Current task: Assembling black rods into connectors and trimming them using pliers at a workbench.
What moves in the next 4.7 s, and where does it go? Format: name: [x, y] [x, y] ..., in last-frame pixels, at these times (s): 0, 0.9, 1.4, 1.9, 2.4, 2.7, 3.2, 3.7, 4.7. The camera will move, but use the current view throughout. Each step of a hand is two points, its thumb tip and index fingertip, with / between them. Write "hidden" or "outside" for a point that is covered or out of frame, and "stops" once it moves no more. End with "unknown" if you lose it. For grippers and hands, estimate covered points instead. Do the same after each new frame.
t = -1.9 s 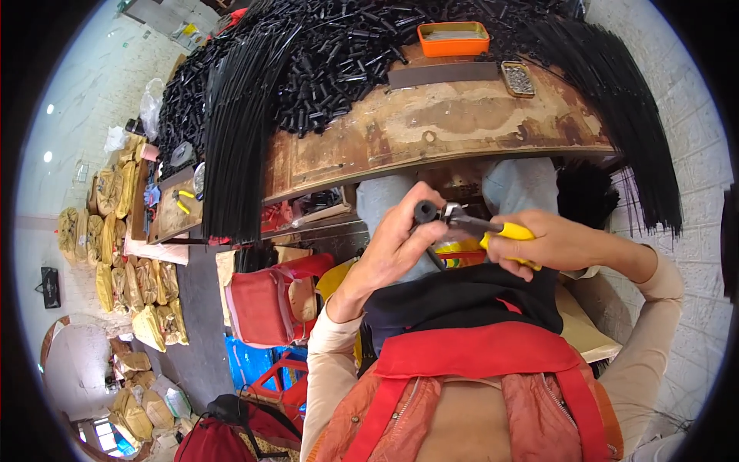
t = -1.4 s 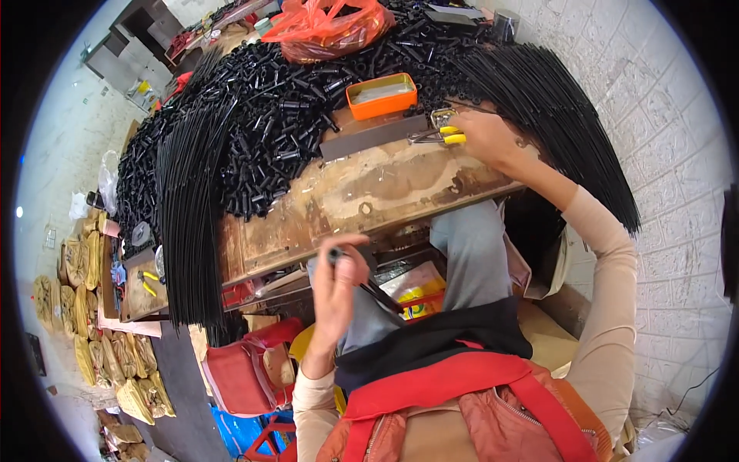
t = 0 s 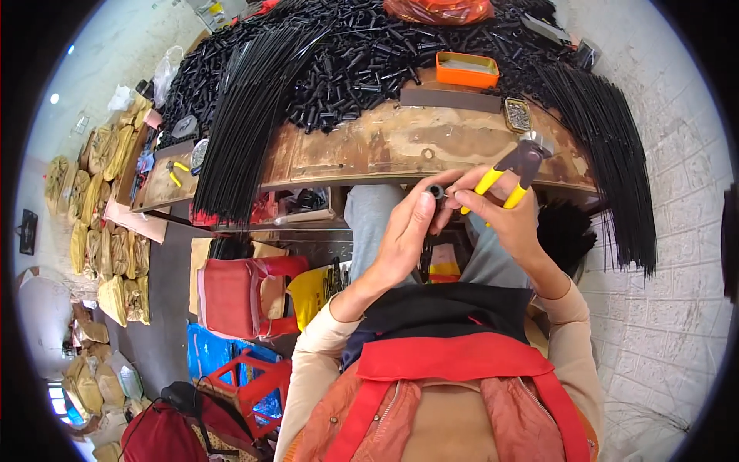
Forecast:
yellow-handled pliers: [512, 173] [505, 180] [490, 214] [504, 228] [505, 227] [546, 203] [546, 147] [570, 131] [588, 161]
black connector with attached rods: [435, 195] [438, 195] [437, 189] [439, 202] [439, 205] [381, 159] [327, 219] hidden hidden
left hand: [427, 192]/[451, 175] [434, 191]/[454, 172] [431, 187]/[450, 201] [437, 204]/[449, 214] [435, 207]/[448, 219] [355, 134]/[398, 129] [322, 201]/[341, 219] [326, 254]/[323, 243] [441, 239]/[450, 227]
right hand: [462, 198]/[459, 188] [459, 195]/[463, 184] [489, 241]/[481, 228] [494, 241]/[491, 254] [499, 254]/[483, 242] [494, 209]/[494, 210] [567, 148]/[572, 135] [553, 149]/[554, 144] [630, 159]/[631, 157]

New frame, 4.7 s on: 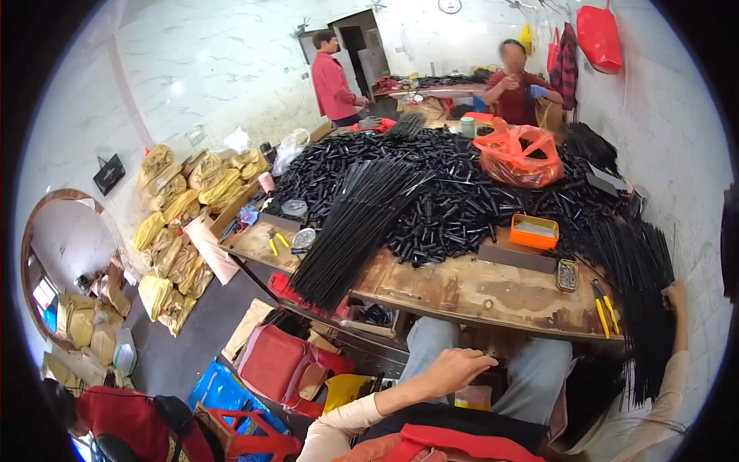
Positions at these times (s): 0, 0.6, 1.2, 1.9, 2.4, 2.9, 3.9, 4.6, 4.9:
small bundle of thin black rods: hidden [683, 246] [649, 152] [497, 235] [509, 292] [489, 292] [500, 263] [506, 278] [498, 295]
left hand: [483, 368]/[494, 360] [471, 378]/[480, 372] [500, 371]/[515, 366] [482, 288]/[495, 298] [498, 314]/[522, 312] [492, 314]/[507, 307] [495, 273]/[513, 270] [480, 278]/[512, 288] [492, 251]/[513, 265]
right hand: [673, 293]/[675, 290] [685, 255]/[689, 260] [646, 151]/[645, 165] [552, 131]/[531, 143] [512, 274]/[512, 246] [524, 284]/[516, 262] [514, 201]/[497, 203] [497, 295]/[488, 287] [482, 341]/[476, 339]

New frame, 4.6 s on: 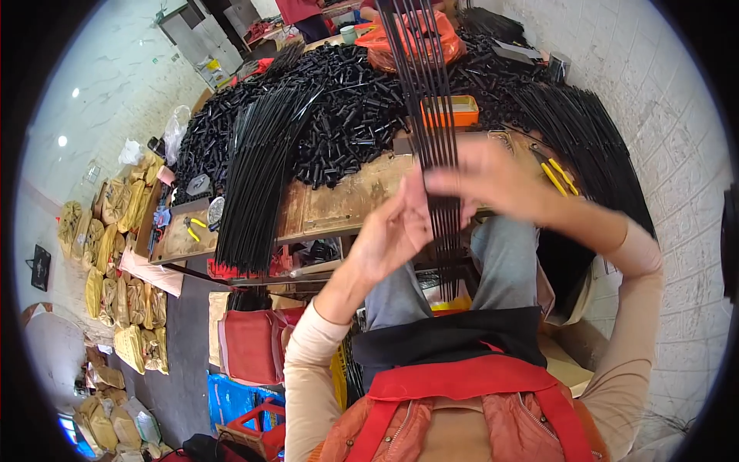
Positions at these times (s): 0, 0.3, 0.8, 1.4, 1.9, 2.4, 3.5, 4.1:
small bundle of thin black rods: [439, 167] [434, 191] [439, 171] [442, 149] [445, 154] [439, 164] [438, 176] [437, 177]
thin silver wire pin: hidden hidden hidden hidden hidden [456, 138] [448, 158] [444, 158]
left hand: [408, 177]/[448, 178] [412, 147]/[441, 156] [424, 167]/[430, 152] [450, 193]/[454, 163] [450, 188]/[450, 156] [448, 163]/[448, 146] [442, 167]/[445, 153] [442, 172]/[445, 155]
right hand: [435, 189]/[421, 183] [435, 246]/[427, 245] [432, 213]/[424, 205] [462, 144]/[464, 143] [456, 110]/[456, 110] [491, 157]/[465, 139] [489, 177]/[456, 151] [486, 172]/[467, 149]

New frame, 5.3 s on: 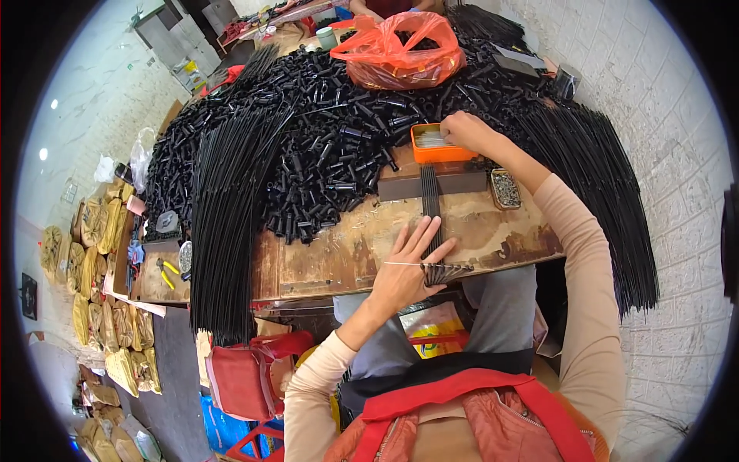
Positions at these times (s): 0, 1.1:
right hand: [450, 137]/[448, 137] [455, 173]/[440, 166]

